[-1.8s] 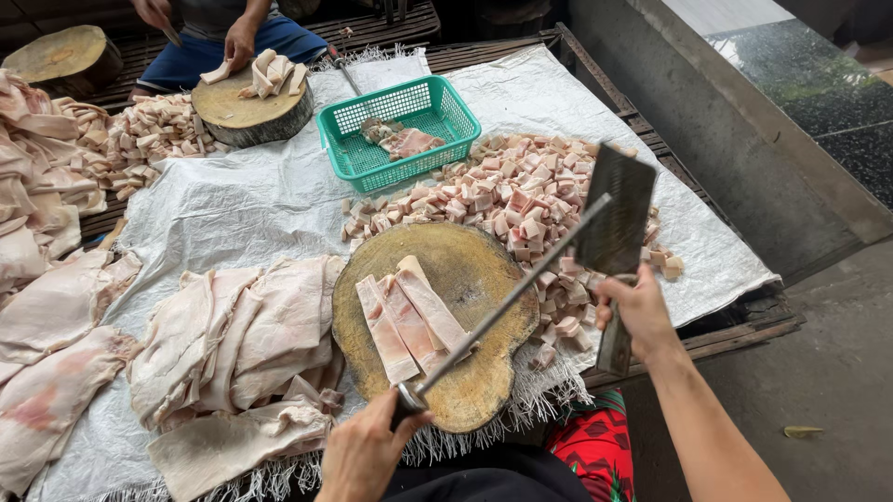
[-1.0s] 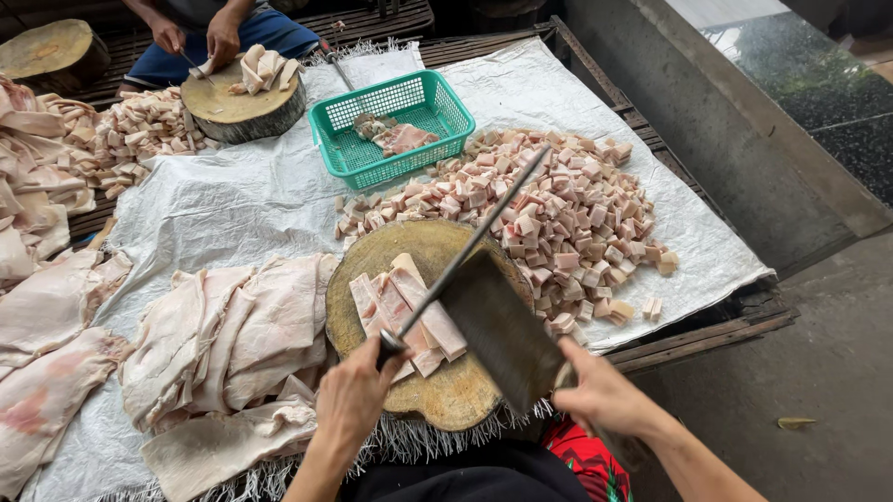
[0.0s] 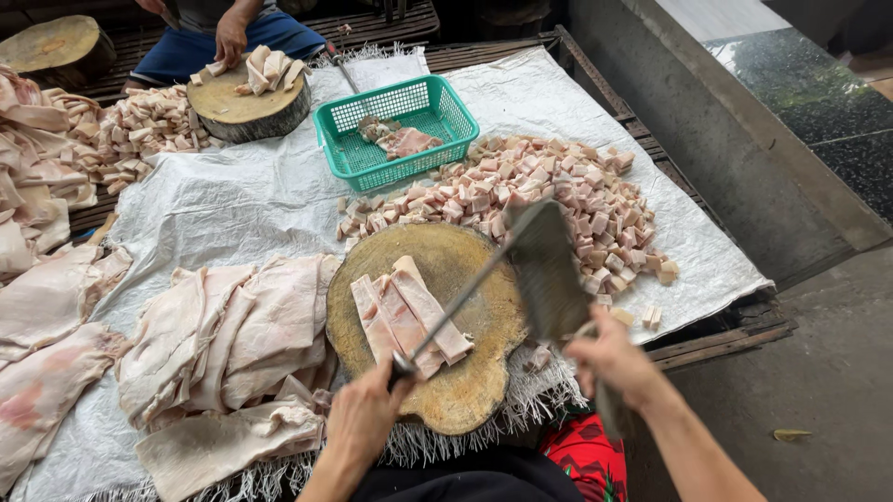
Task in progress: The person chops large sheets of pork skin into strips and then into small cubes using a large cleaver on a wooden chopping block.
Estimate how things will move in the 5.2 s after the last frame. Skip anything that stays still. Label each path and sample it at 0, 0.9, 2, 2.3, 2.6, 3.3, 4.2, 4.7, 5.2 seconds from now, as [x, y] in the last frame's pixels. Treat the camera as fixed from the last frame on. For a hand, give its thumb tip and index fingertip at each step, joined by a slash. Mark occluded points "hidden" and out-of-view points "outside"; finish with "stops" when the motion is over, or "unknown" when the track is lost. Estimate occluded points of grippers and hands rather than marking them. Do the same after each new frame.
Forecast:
large cleaver: [553, 283] [574, 215] [517, 282] [516, 273] [483, 348] [486, 317] [505, 314] [509, 312] [523, 305]
honing steel with black handle: [463, 297] [454, 310] [430, 326] [435, 329] [321, 341] [303, 438] [330, 398] stops
pale pork skin strip: hidden hidden hidden hidden hidden hidden hidden [374, 312] [356, 330]
pork skin strip with tan rind: [430, 307] [430, 307] [430, 307] [430, 307] [430, 307] [430, 307] [410, 289] [393, 296] [388, 311]
pink pork skin strip: [407, 325] [407, 325] [407, 325] [407, 325] [407, 325] [407, 325] [390, 315] [383, 313] [371, 311]
white-pink pork skin strip: [375, 322] [375, 322] [375, 322] [375, 322] [375, 322] [375, 322] [370, 327] [352, 328] [351, 319]
left hand: [415, 378]/[394, 368] [410, 402]/[393, 404] [405, 408]/[382, 417] [409, 420]/[395, 432] [329, 424]/[319, 439] outside [460, 310]/[445, 296] [413, 332]/[407, 317] [366, 334]/[358, 327]
right hand: [567, 345]/[567, 314] [576, 285]/[591, 272] [555, 341]/[561, 314] [534, 330]/[553, 293] [522, 397]/[518, 358] [510, 377]/[498, 371] [533, 390]/[547, 372] [528, 374]/[541, 373] [539, 373]/[555, 355]

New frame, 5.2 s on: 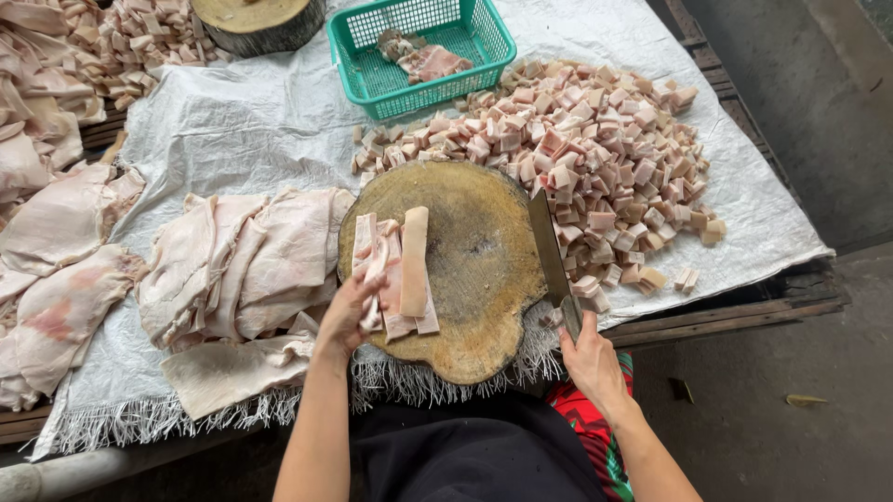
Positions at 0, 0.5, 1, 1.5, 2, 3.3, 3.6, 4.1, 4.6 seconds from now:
large cleaver: [551, 257] [556, 261] [515, 258] [521, 202] [522, 227] [505, 252] [513, 213] [504, 256] [511, 259]
pale pork skin strip: [374, 272] [482, 265] [474, 280] [478, 280] stops
left hand: [384, 277]/[377, 267] [458, 278]/[450, 266] [436, 285]/[428, 277] [439, 291]/[434, 284] [444, 285]/[441, 278] [452, 281]/[448, 277] [464, 281]/[460, 275] stops
right hand: [562, 328]/[580, 311] [566, 331]/[583, 323] [536, 321]/[552, 307] [539, 305]/[557, 292] [547, 299]/[559, 290] [531, 314]/[548, 304] [539, 300]/[552, 287] [533, 319]/[548, 314] [540, 328]/[554, 317]

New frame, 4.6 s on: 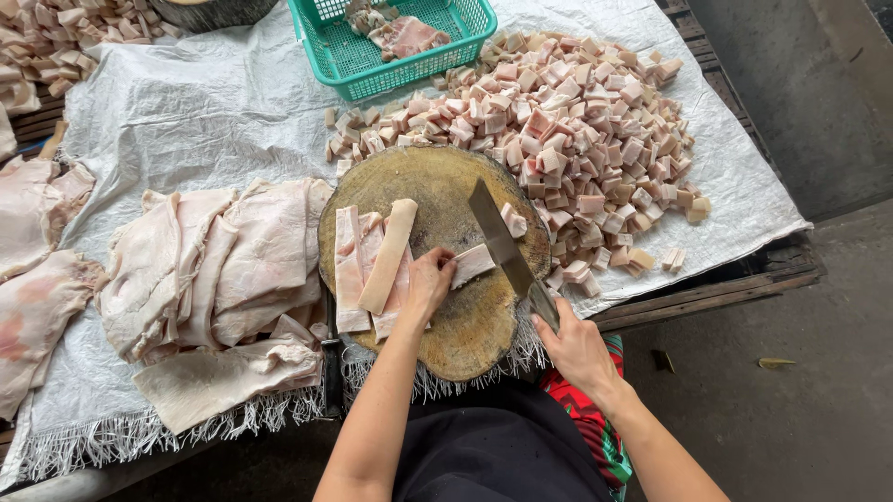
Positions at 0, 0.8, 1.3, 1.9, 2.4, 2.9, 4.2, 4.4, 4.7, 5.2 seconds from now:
large cleaver: [504, 243] [506, 226] [474, 251] [504, 247] [512, 244] [518, 239] [504, 215] [507, 181] [491, 234] [517, 194]
pork skin strip with tan rind: [388, 255] [388, 255] [388, 255] [388, 255] [391, 249] [456, 256] [456, 267] [461, 265] [457, 268] [472, 260]
bunch of pork skin cubes: hidden hidden [499, 233] [493, 237] [518, 208] hidden hidden hidden hidden hidden
left hand: [453, 263]/[451, 256] [466, 257]/[464, 251] [460, 260]/[453, 250] [428, 242]/[419, 227] [398, 263]/[396, 250] [426, 287]/[436, 255] [430, 278]/[424, 274] [432, 276]/[425, 272] [428, 277]/[422, 271] [445, 270]/[439, 268]
right hand: [535, 315]/[548, 302] [530, 300]/[543, 288] [510, 318]/[525, 303] [541, 332]/[551, 322] [546, 311]/[561, 308] [542, 308]/[561, 302] [532, 290]/[552, 277] [532, 288]/[545, 283] [521, 302]/[542, 298] [544, 286]/[560, 275]

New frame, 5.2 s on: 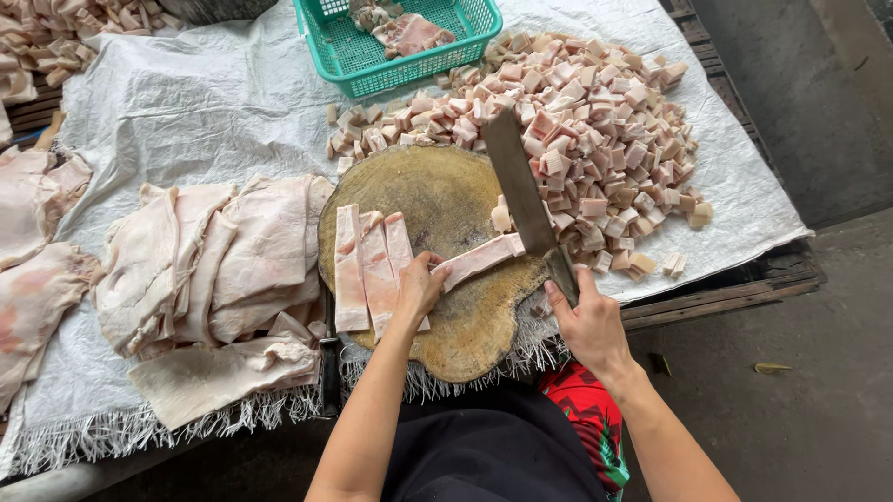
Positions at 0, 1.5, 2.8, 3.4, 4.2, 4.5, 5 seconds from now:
large cleaver: [523, 192] [507, 227] [496, 231] [485, 239] [570, 210] [583, 159] [582, 167]
bunch of pork skin cubes: hidden [526, 214] [526, 214] [526, 214] [542, 180] [556, 110] hidden
left hand: [448, 268]/[441, 265] [457, 261]/[454, 256] [460, 256]/[457, 254] [462, 257]/[456, 249] [530, 218]/[505, 170] [547, 133]/[520, 95] [441, 185]/[445, 167]
right hand: [549, 286]/[565, 276] [534, 298]/[544, 294] [523, 305]/[537, 302] [521, 308]/[534, 306] [568, 281]/[582, 281] [583, 222]/[594, 225] [589, 221]/[604, 219]

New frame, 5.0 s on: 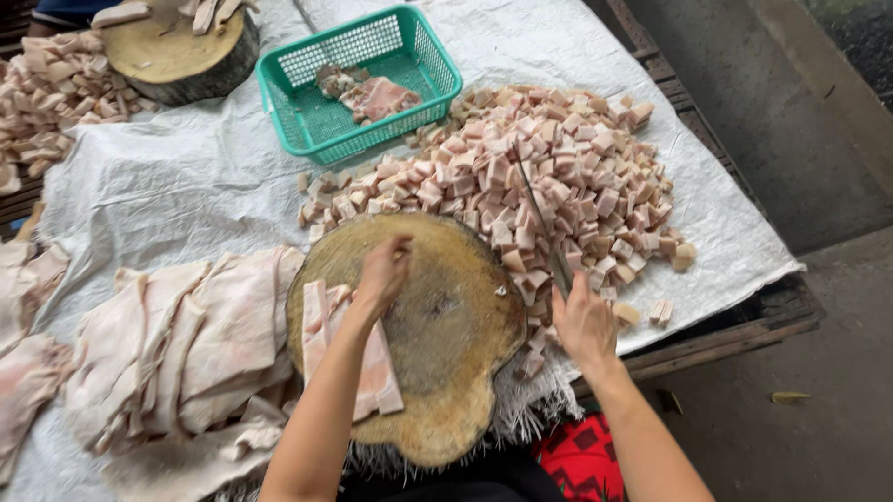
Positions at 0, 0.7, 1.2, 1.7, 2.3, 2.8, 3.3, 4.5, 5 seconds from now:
large cleaver: [544, 230] [497, 264] [497, 290] [509, 293] [505, 297] [462, 297] [477, 249] [457, 308] [462, 282]
pink pork skin strip: [381, 365] [381, 365] [371, 343] [395, 357] [441, 343] [423, 353] [432, 336] stops
left hand: [407, 253]/[409, 235] [401, 354]/[362, 329] [394, 354]/[374, 330] [407, 357]/[400, 346] [399, 348]/[397, 342] [384, 356]/[383, 350] [398, 335]/[399, 331] [414, 338]/[411, 333] [416, 330]/[414, 327]
right hand: [555, 286]/[572, 281] [537, 336]/[544, 319] [528, 374]/[542, 360] [528, 362]/[545, 349] [525, 371]/[538, 353] [496, 380]/[511, 360] [507, 342]/[521, 331] [484, 375]/[505, 363] [496, 364]/[510, 349]

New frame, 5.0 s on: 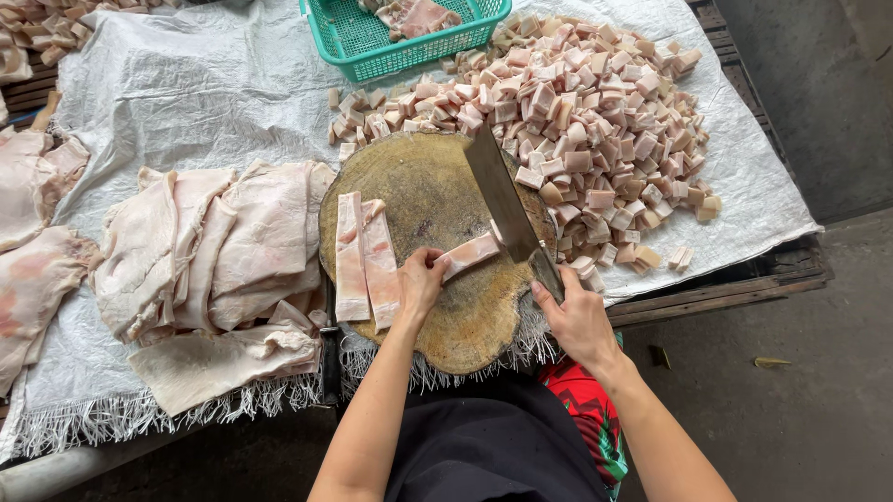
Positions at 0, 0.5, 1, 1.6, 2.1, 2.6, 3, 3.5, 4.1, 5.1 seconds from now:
large cleaver: [505, 204] [491, 227] [485, 176] [490, 225] [467, 238] [547, 216] [535, 192] [523, 236] [533, 234] [486, 220]
pink pork skin strip: [381, 264] [381, 264] [381, 264] [381, 264] [381, 264] [381, 264] [381, 264] [382, 261] [417, 271] [432, 258]
row of pork skin cubes: hidden hidden hidden [508, 225] [508, 225] [501, 227] [498, 167] [475, 162] stops
left hand: [445, 257]/[442, 255] [447, 259]/[441, 259] [454, 255]/[451, 254] [449, 255]/[451, 250] [456, 255]/[451, 253] [497, 262]/[467, 224] [483, 193]/[472, 137] [385, 221]/[371, 185] [427, 228]/[427, 217] [396, 270]/[390, 262]
right hand: [533, 283]/[545, 273] [522, 296]/[534, 294] [515, 292]/[527, 273] [521, 297]/[532, 291] [499, 308]/[517, 297] [554, 295]/[570, 284] [544, 268]/[558, 261] [546, 313]/[562, 300] [554, 310]/[573, 304] [520, 295]/[533, 284]

